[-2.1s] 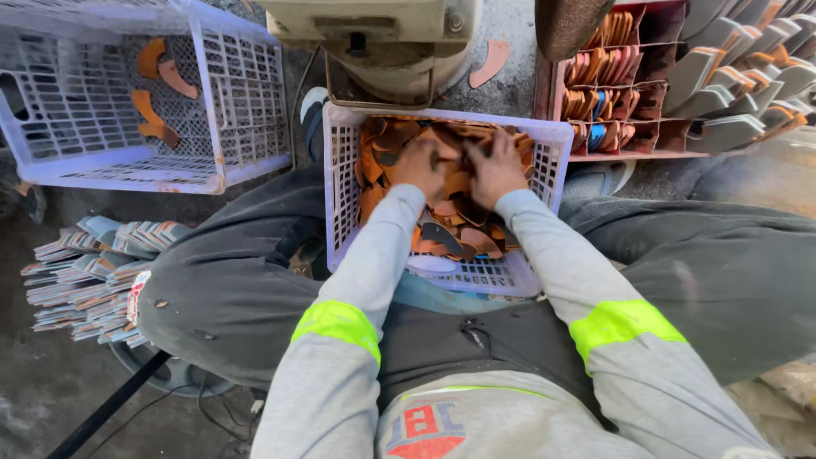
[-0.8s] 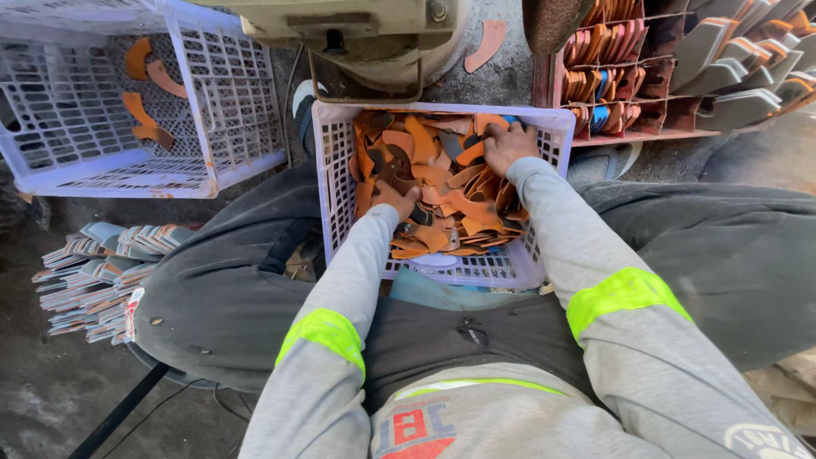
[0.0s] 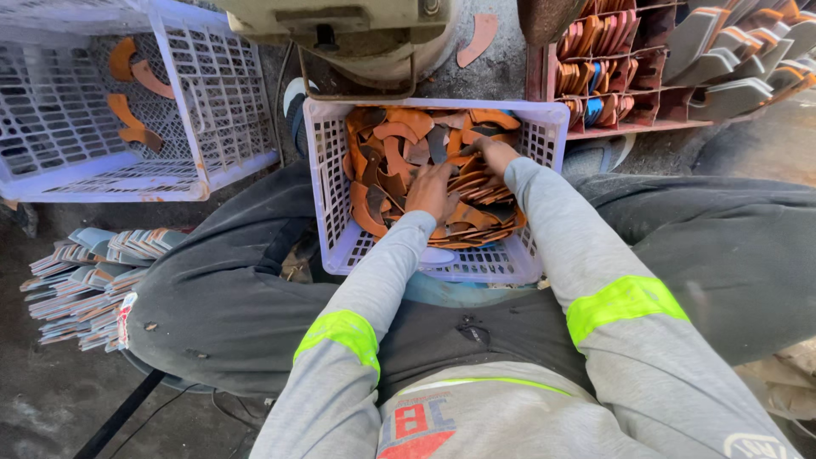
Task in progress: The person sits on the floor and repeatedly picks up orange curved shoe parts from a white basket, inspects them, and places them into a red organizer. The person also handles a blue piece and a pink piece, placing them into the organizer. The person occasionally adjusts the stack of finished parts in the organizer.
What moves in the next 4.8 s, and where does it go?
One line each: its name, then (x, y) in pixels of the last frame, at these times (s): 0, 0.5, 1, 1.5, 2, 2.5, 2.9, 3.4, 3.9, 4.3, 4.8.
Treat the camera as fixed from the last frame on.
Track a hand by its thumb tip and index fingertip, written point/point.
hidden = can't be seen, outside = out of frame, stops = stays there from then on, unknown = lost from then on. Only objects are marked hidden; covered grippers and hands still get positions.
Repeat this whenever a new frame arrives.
stack of orange and brown curved pieces: hidden (461, 194) (478, 342) (494, 432) (451, 330) (397, 315) (363, 345) (332, 286) (351, 317) (403, 333) (203, 306)
orange curved shoe piece: hidden hidden hidden hidden hidden hidden hidden hidden (412, 355) (426, 339) hidden
left hand: (459, 193)/(455, 168) (472, 206)/(470, 194) (450, 339)/(441, 326) (460, 410)/(478, 391) (444, 312)/(455, 288) (378, 294)/(381, 250) (339, 333)/(358, 291) (315, 266)/(316, 242) (335, 294)/(347, 278) (407, 310)/(422, 289) (185, 281)/(187, 252)
right hand: (466, 141)/(460, 150) (471, 192)/(464, 185) (515, 321)/(525, 306) (548, 448)/(540, 414) (476, 336)/(471, 305) (420, 364)/(425, 342) (432, 278)/(426, 264) (417, 253)/(416, 240) (421, 359)/(421, 340) (437, 327)/(438, 317) (383, 298)/(397, 284)

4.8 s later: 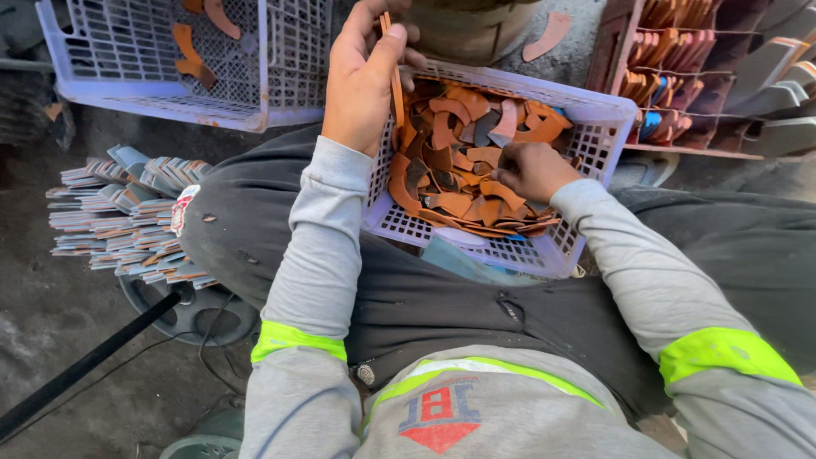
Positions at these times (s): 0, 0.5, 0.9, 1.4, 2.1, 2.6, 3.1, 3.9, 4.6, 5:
stack of orange and brown curved pieces: (394, 74) (279, 10) outside (350, 71) (508, 150) (518, 128) (506, 141) (262, 99) outside outside
small bunch of orange curved pieces: hidden hidden hidden hidden hidden hidden (487, 145) (228, 89) outside outside
orange-brown curved shoe piece: hidden hidden hidden (395, 101) (604, 136) (573, 116) hidden hidden hidden hidden
left hand: (397, 30)/(406, 1) outside outside (357, 77)/(345, 65) (541, 170)/(534, 162) (549, 135)/(553, 110) (522, 145)/(507, 125) (241, 62)/(252, 31) outside outside
right hand: (494, 175)/(507, 167) (372, 106)/(394, 83) (322, 67)/(341, 54) (390, 88)/(399, 79) (620, 125)/(573, 139) (585, 107)/(595, 102) (511, 160)/(519, 147) (389, 143)/(396, 122) (407, 134)/(393, 129) (362, 56)/(366, 43)

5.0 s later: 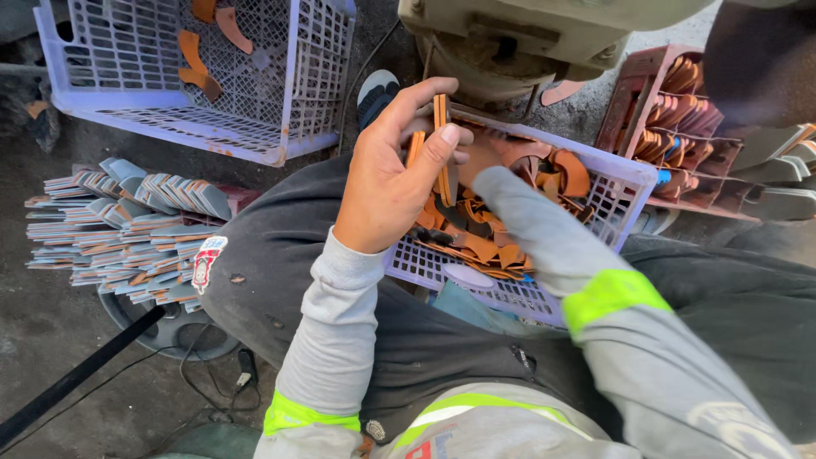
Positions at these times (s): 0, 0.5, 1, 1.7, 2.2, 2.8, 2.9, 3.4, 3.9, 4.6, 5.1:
stack of orange and brown curved pieces: (445, 147) (410, 128) (585, 349) (682, 359) (723, 356) (711, 344) (718, 342) (700, 357) (724, 381) (719, 376) (789, 373)
small bunch of orange curved pieces: (416, 149) (381, 127) (542, 329) (613, 330) (639, 347) (625, 353) (627, 351) (625, 348) (654, 380) (672, 378) (681, 382)
left hand: (455, 129)/(452, 82) (412, 105)/(414, 66) (592, 346)/(600, 303) (668, 343)/(655, 297) (700, 348)/(682, 302) (679, 335)/(668, 323) (679, 332)/(670, 318) (684, 328)/(671, 297) (713, 345)/(717, 309) (731, 351)/(722, 324) (739, 347)/(736, 330)
right hand: (434, 156)/(436, 137) (433, 141)/(441, 128) (663, 341)/(671, 337) (696, 414)/(729, 388) (745, 403)/(752, 366) (768, 366)/(764, 360) (749, 374)/(760, 352) (709, 397)/(739, 366) (718, 434)/(755, 401) (717, 414)/(735, 386) outside

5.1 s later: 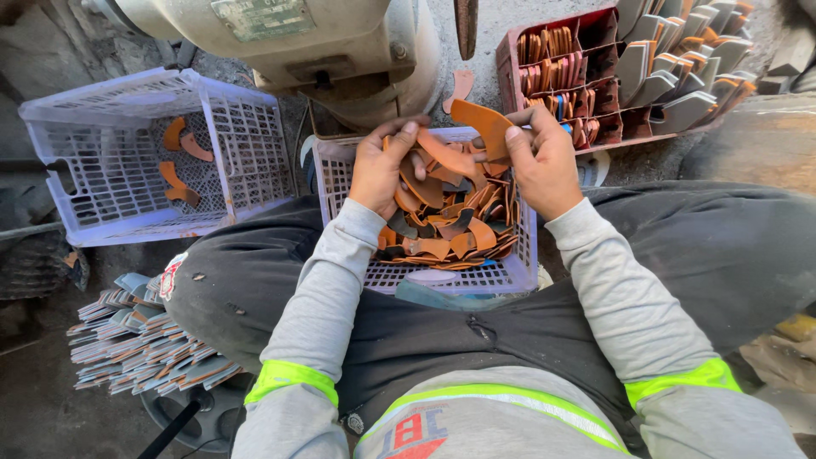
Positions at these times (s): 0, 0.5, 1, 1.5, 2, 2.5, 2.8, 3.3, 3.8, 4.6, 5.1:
stack of orange and brown curved pieces: (474, 135) (471, 129) (439, 143) (431, 150) (440, 145) (453, 145) (452, 144) (456, 138) (467, 133) (492, 121) (646, 33)
small bunch of orange curved pieces: (411, 181) (407, 176) (415, 169) (408, 173) (413, 170) (413, 145) (413, 144) (420, 133) (425, 127) (443, 143) (464, 124)
left hand: (413, 125)/(426, 122) (415, 130)/(429, 123) (413, 120)/(425, 114) (409, 118)/(422, 115) (419, 116)/(437, 109) (446, 140)/(454, 116) (448, 145)/(458, 117) (453, 132)/(462, 108) (467, 150)/(463, 92) (471, 135)/(472, 128) (491, 125)/(486, 109)
right hand: (509, 127)/(504, 125) (507, 119)/(499, 117) (455, 179)/(453, 146) (450, 182)/(443, 162) (450, 186)/(449, 157) (456, 182)/(459, 152) (457, 173)/(456, 141) (465, 173)/(465, 136) (472, 140)/(480, 132) (508, 109)/(512, 106) (650, 25)/(666, 23)

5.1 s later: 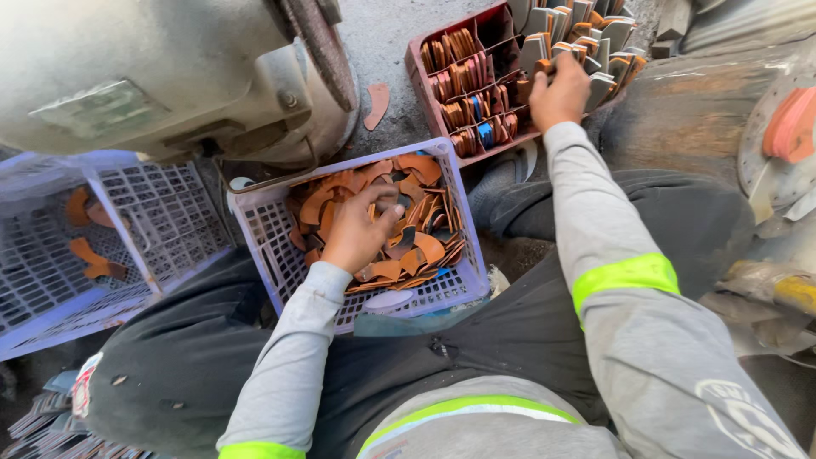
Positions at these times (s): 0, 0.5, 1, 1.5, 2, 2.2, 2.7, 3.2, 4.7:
pink curved shoe piece: (377, 106) (377, 106) (377, 106) (377, 106) (377, 106) (377, 106) (373, 99) (364, 81) (388, 215)
stack of orange and brown curved pieces: (535, 77) (506, 34) (508, 31) (499, 47) (483, 75) hidden hidden hidden hidden
small bunch of orange curved pieces: (375, 212) (372, 155) (365, 157) (371, 159) (305, 174) (269, 196) (232, 169) (246, 189) hidden
left hand: (402, 210)/(394, 190) (392, 147)/(386, 135) (385, 152)/(379, 138) (391, 157)/(386, 141) (331, 161)/(321, 148) (295, 180)/(293, 171) (249, 156)/(244, 142) (264, 180)/(251, 162) (328, 211)/(307, 212)
right hand: (537, 68)/(552, 65) (500, 30)/(513, 24) (502, 33)/(511, 30) (494, 46)/(500, 42) (481, 67)/(495, 66) (451, 55)/(461, 61) (320, 66)/(319, 62) (361, 74)/(365, 65) (405, 221)/(402, 203)

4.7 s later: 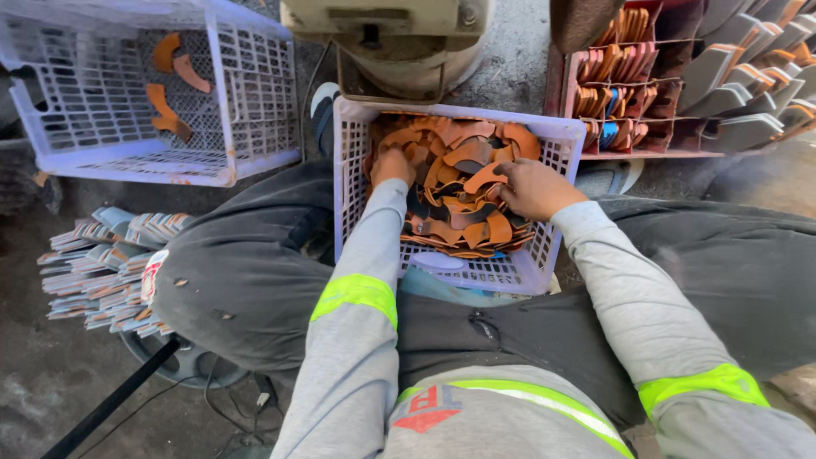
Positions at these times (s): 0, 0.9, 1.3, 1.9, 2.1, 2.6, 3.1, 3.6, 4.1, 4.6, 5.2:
pink curved shoe piece: (485, 176) (480, 176) (451, 158) (486, 146) (478, 142) (511, 147) (467, 146) (479, 141) (472, 152) (479, 152) (484, 152)
small bunch of orange curved pieces: hidden hidden (435, 165) (448, 183) (449, 175) (454, 176) (433, 200) (406, 195) (417, 200) (419, 203) (377, 191)
left hand: (423, 150)/(402, 142) (429, 159)/(418, 158) (455, 170)/(446, 154) (442, 194)/(442, 174) (446, 182)/(446, 162) (445, 178)/(452, 160) (422, 171)/(431, 190) (406, 143)/(426, 142) (420, 160)/(429, 147) (421, 166)/(437, 157) (361, 153)/(373, 143)
right hand: (500, 189)/(502, 170) (503, 189)/(502, 171) (471, 196)/(478, 169) (497, 175)/(489, 166) (492, 171)/(496, 148) (510, 175)/(507, 159) (473, 191)/(463, 187) (502, 180)/(509, 171) (491, 197)/(516, 191) (499, 178)/(507, 175) (504, 165)/(509, 164)

